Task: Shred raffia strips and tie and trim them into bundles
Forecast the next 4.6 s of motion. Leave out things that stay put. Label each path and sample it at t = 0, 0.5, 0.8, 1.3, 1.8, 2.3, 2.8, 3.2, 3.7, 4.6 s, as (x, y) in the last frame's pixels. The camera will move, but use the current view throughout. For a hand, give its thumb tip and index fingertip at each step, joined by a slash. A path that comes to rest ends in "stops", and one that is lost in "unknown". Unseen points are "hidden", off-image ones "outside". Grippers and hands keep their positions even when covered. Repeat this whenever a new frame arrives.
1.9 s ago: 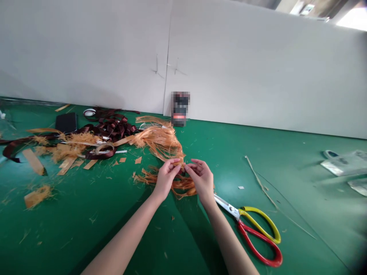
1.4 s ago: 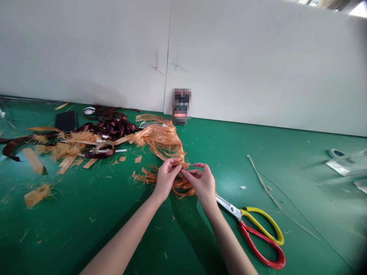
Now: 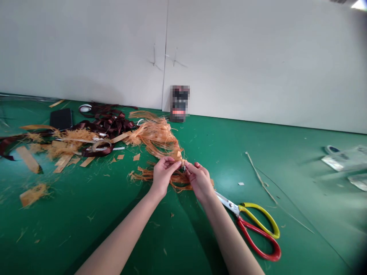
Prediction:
long shredded orange raffia fringe: (159, 137) (159, 137) (159, 136) (160, 136) (158, 135) (154, 136) (156, 136) (170, 137) (166, 138) (220, 94)
left hand: (181, 162)/(173, 161) (179, 161)/(172, 160) (181, 162)/(174, 162) (180, 161)/(179, 161) (180, 161)/(189, 162) (185, 162)/(185, 167) (184, 161)/(184, 165) (189, 158)/(190, 160) (188, 161)/(186, 166) (172, 146)/(178, 149)
right hand: (186, 161)/(198, 164) (182, 166)/(184, 165) (183, 170)/(178, 169) (185, 165)/(181, 166) (187, 168)/(184, 166) (189, 169)/(185, 171) (185, 172)/(183, 179) (197, 166)/(192, 167) (183, 175)/(179, 170) (188, 137)/(181, 144)

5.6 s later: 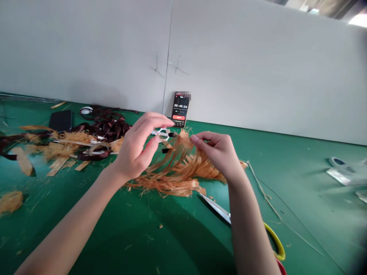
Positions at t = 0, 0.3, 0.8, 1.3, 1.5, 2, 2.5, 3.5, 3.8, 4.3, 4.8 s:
long shredded orange raffia fringe: (195, 162) (199, 160) (206, 158) (212, 160) (214, 160) (219, 160) (224, 162) (224, 166) (209, 163) (204, 164) (223, 162)
left hand: (160, 134)/(172, 125) (169, 144)/(174, 124) (173, 148)/(174, 139) (172, 146)/(179, 141) (172, 144)/(178, 144) (163, 149)/(164, 151) (128, 155)/(127, 157) (129, 147)/(133, 145) (151, 126)/(159, 126) (181, 139)/(184, 142) (150, 140)/(150, 138)
right hand: (192, 137)/(190, 145) (199, 135)/(198, 143) (212, 134)/(210, 142) (218, 133)/(218, 140) (220, 132)/(220, 142) (222, 132)/(222, 139) (233, 135)/(233, 141) (216, 135)/(216, 142) (202, 136)/(201, 143) (195, 140)/(192, 147) (228, 130)/(225, 133)

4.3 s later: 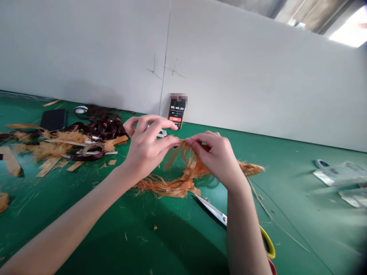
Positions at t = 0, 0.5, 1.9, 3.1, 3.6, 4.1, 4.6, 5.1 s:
long shredded orange raffia fringe: (198, 164) (217, 163) (219, 168) (200, 169) (198, 168) (197, 169) stops
left hand: (177, 139)/(179, 143) (146, 141)/(146, 138) (99, 145)/(97, 145) (174, 151)/(182, 154) (181, 145)/(178, 124) (179, 143)/(169, 129) (171, 142)/(174, 139) (170, 140)/(170, 141)
right hand: (190, 141)/(187, 147) (222, 132)/(219, 135) (217, 136)/(215, 140) (191, 143)/(191, 154) (192, 142)/(190, 150) (190, 142)/(187, 149) (185, 144)/(182, 151) (184, 143)/(185, 154)

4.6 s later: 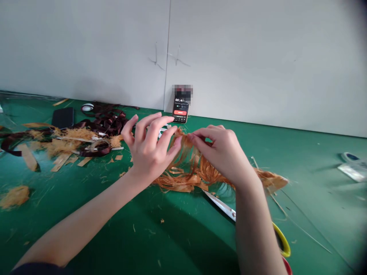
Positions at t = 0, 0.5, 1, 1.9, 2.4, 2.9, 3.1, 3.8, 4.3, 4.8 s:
long shredded orange raffia fringe: (204, 164) (203, 164) (201, 164) (205, 167) (207, 166) (190, 142) (188, 143) (188, 146) stops
left hand: (176, 135)/(179, 132) (175, 134)/(174, 134) (170, 134)/(172, 134) (175, 136)/(176, 140) (177, 143)/(179, 141) (174, 127)/(178, 133) (159, 156)/(165, 159) (166, 174)/(171, 171) (166, 179)/(173, 174) (167, 179)/(173, 177)
right hand: (191, 137)/(188, 144) (190, 135)/(191, 147) (190, 134)/(194, 150) (196, 132)/(199, 148) (194, 135)/(192, 142) (197, 126)/(190, 127) (200, 153)/(199, 145) (174, 175)/(177, 172) (178, 177)/(176, 178) (181, 178)/(178, 174)

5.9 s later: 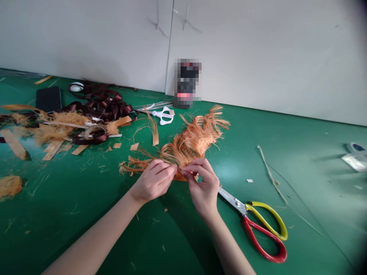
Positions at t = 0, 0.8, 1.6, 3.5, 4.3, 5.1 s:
long shredded orange raffia fringe: (195, 138) (197, 139) (201, 143) (191, 136) (196, 138) (214, 142)
thin orange raffia strip: hidden hidden hidden (248, 167) (176, 157) hidden
left hand: (174, 172)/(181, 171) (172, 172)/(180, 170) (170, 170)/(177, 170) (160, 123)/(160, 124) (169, 120)/(171, 116) (183, 155)/(193, 155)
right hand: (187, 170)/(182, 172) (188, 169)/(186, 174) (193, 171)/(188, 175) (260, 148)/(259, 149) (204, 166)/(195, 160) (196, 149)/(198, 148)

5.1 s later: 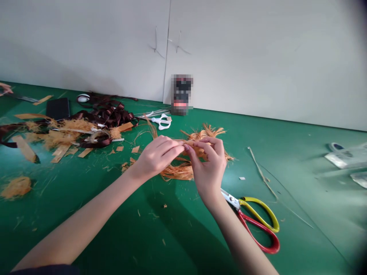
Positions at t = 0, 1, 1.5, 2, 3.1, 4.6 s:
long shredded orange raffia fringe: (204, 139) (192, 129) (191, 132) (195, 131) (192, 135) (191, 137)
left hand: (179, 152)/(187, 151) (183, 146)/(189, 147) (185, 154)/(188, 153) (180, 149)/(185, 156) (180, 152)/(184, 156) (183, 163)/(189, 161)
right hand: (190, 146)/(191, 145) (196, 151)/(193, 150) (188, 155)/(188, 155) (188, 155)/(192, 163) (195, 158)/(185, 160) (196, 159)/(193, 166)

